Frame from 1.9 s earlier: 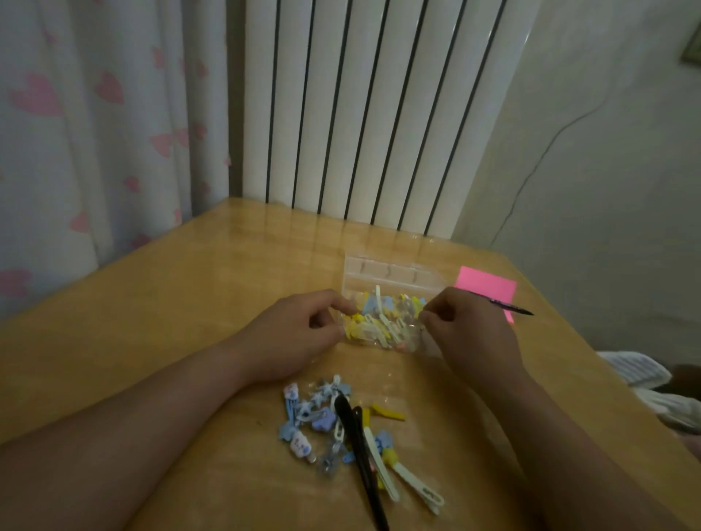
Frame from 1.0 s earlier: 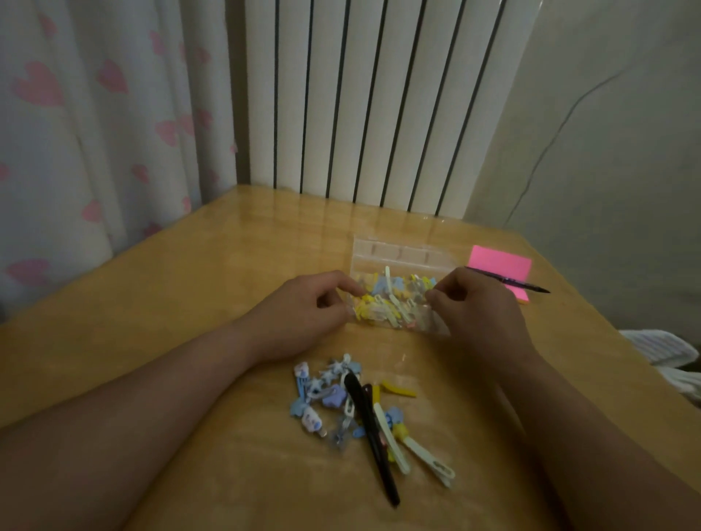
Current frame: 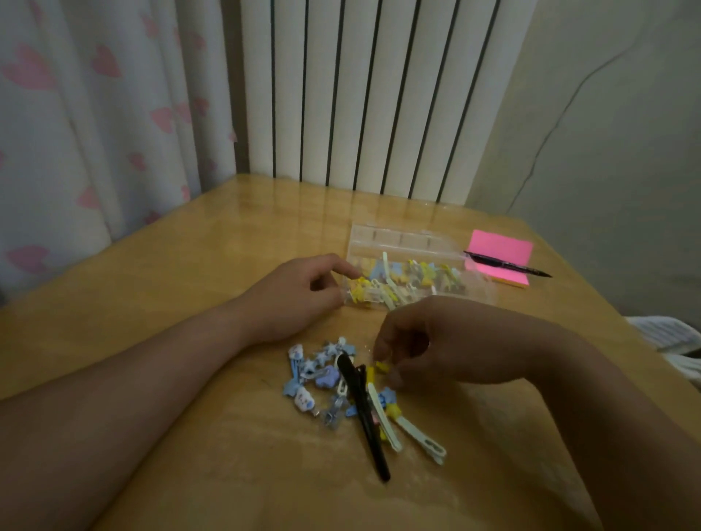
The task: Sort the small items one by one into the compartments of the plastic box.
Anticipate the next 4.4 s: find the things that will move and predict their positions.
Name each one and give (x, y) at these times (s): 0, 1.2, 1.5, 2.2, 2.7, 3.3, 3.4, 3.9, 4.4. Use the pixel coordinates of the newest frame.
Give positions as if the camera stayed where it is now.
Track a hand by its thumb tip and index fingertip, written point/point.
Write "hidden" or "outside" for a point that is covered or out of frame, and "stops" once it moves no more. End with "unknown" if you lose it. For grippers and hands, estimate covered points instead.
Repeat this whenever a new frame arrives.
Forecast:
small blue hair clip: (387, 397) (387, 397) (387, 397) (386, 401) (395, 342) (430, 297) (429, 298) (425, 303) (425, 303)
right hand: (388, 372)/(377, 358) (433, 275)/(422, 279) (434, 270)/(426, 271) (393, 400)/(382, 391) (411, 348)/(405, 346) (431, 280)/(437, 285) (432, 279)/(435, 286) (436, 268)/(435, 273) (349, 347)/(333, 332)

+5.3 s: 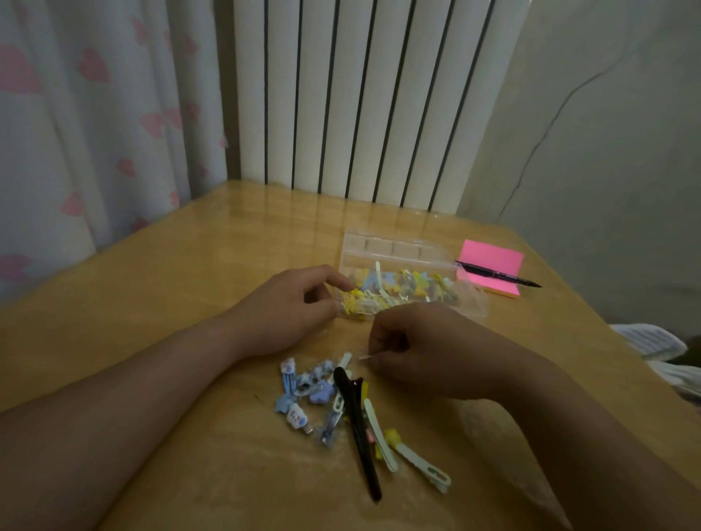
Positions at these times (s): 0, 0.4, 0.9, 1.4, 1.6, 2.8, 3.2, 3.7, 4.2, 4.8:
small pale blue decorated hair clip: (366, 357) (443, 271) (423, 296) hidden hidden hidden hidden hidden hidden hidden
pale green slotted hair clip: (338, 403) (338, 403) (338, 403) (338, 403) (338, 403) (376, 367) (413, 283) (439, 293) (436, 308) (439, 310)
right hand: (374, 354)/(372, 355) (448, 279)/(450, 274) (421, 286)/(423, 292) (429, 275)/(432, 299) (418, 275)/(416, 293) (391, 362)/(386, 361) (422, 288)/(417, 278) (448, 297)/(445, 298) (449, 298)/(442, 303) (400, 295)/(393, 293)

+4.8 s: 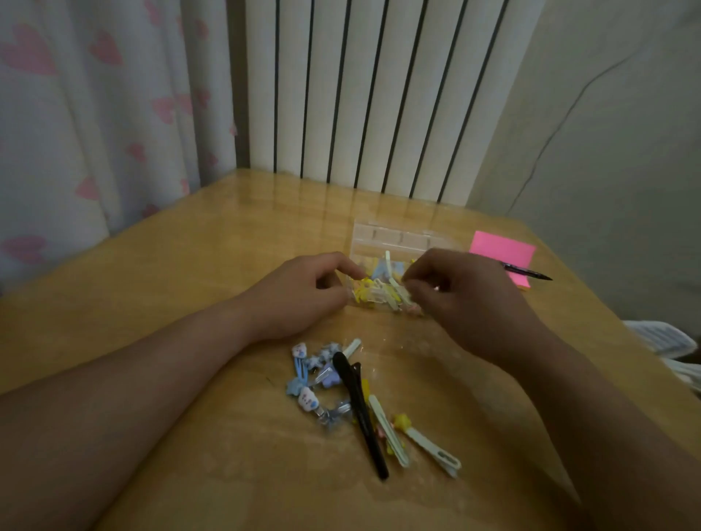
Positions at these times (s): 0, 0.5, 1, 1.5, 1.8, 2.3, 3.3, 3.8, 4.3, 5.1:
white hair clip: (352, 348) (353, 354) (365, 341) (463, 261) (456, 283) hidden hidden hidden hidden hidden
pale green hair clip with yellow star: (428, 445) (428, 445) (428, 445) (428, 445) (428, 445) (428, 445) (442, 323) (480, 281) (474, 301) (477, 303)
right hand: (411, 284)/(404, 281) (365, 352)/(363, 348) (370, 339)/(372, 337) (462, 265)/(458, 252) (462, 278)/(456, 282) (461, 271)/(460, 272) (426, 297)/(421, 292) (477, 276)/(484, 271) (469, 286)/(481, 292) (373, 380)/(372, 377)

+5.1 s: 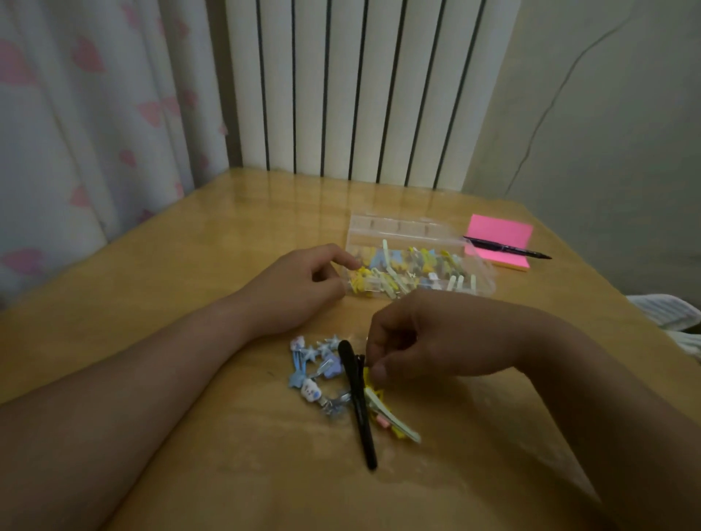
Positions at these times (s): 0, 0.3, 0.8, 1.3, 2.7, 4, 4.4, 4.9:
yellow decorated hair clip: (369, 380) (364, 387) (448, 249) (463, 274) (454, 282) hidden hidden hidden
long pale green hair clip with pink and yellow charms: (392, 417) (392, 417) (392, 417) (392, 417) (396, 389) (449, 280) (449, 282) (455, 286)
right hand: (373, 368)/(372, 365) (356, 370)/(366, 371) (459, 245)/(456, 234) (467, 263)/(462, 266) (380, 384)/(382, 376) (445, 260)/(449, 259) (448, 264)/(449, 264) (452, 262)/(451, 254)

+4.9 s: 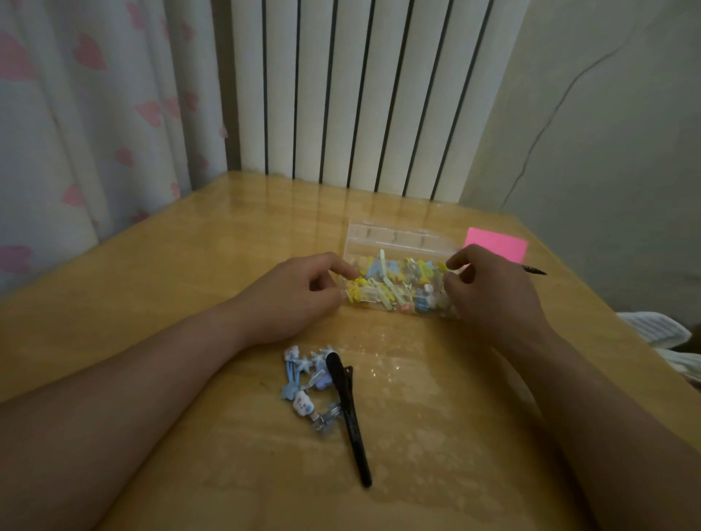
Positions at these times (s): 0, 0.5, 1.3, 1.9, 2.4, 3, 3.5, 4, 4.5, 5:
blue hair clip with row of stars: (314, 359) (314, 359) (378, 301) (426, 291) stops
hair clip with lavender charm: (322, 380) (322, 380) (322, 380) (322, 380) (322, 380) (322, 380) (337, 359) (416, 248) (398, 288) (394, 292)
right hand: (450, 274)/(449, 266) (345, 339)/(326, 329) (392, 307)/(392, 292) (426, 277)/(438, 279) (435, 261)/(442, 295) (322, 350)/(323, 343) (331, 364)/(337, 353) (413, 252)/(417, 246) (402, 276)/(401, 292) (374, 282)/(367, 283)

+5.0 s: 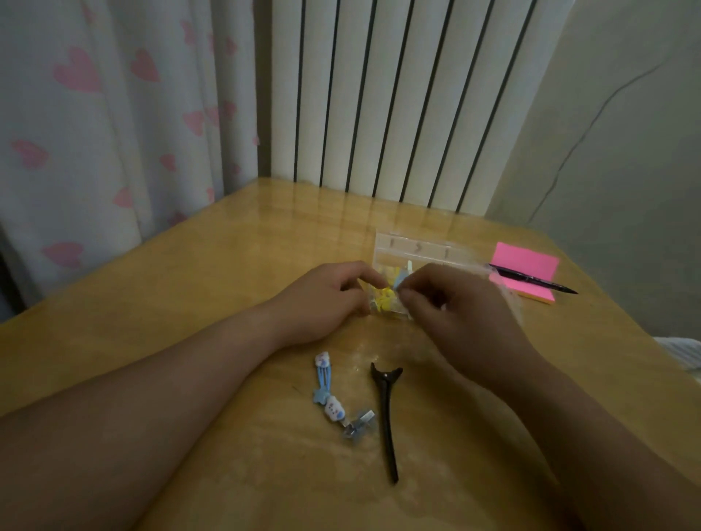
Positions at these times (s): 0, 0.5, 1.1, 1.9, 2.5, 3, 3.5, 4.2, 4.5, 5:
blue hair clip with white end charm: (323, 370) (329, 371) (444, 291) hidden hidden hidden hidden hidden hidden hidden
hair clip with white charm and blue star: (332, 407) (332, 407) (332, 407) (332, 407) (381, 289) (413, 290) hidden hidden hidden hidden
translucent blue metal hair clip: (359, 425) (359, 425) (359, 425) (359, 425) (359, 425) (359, 425) (359, 425) (359, 425) (373, 390) (413, 266)
right hand: (406, 294)/(399, 294) (336, 363)/(328, 357) (444, 285)/(445, 281) (349, 349)/(367, 352) (387, 296)/(391, 309) (416, 282)/(420, 279) (409, 278)/(406, 291) (365, 354)/(368, 356) (375, 397)/(369, 377) (419, 269)/(419, 259)

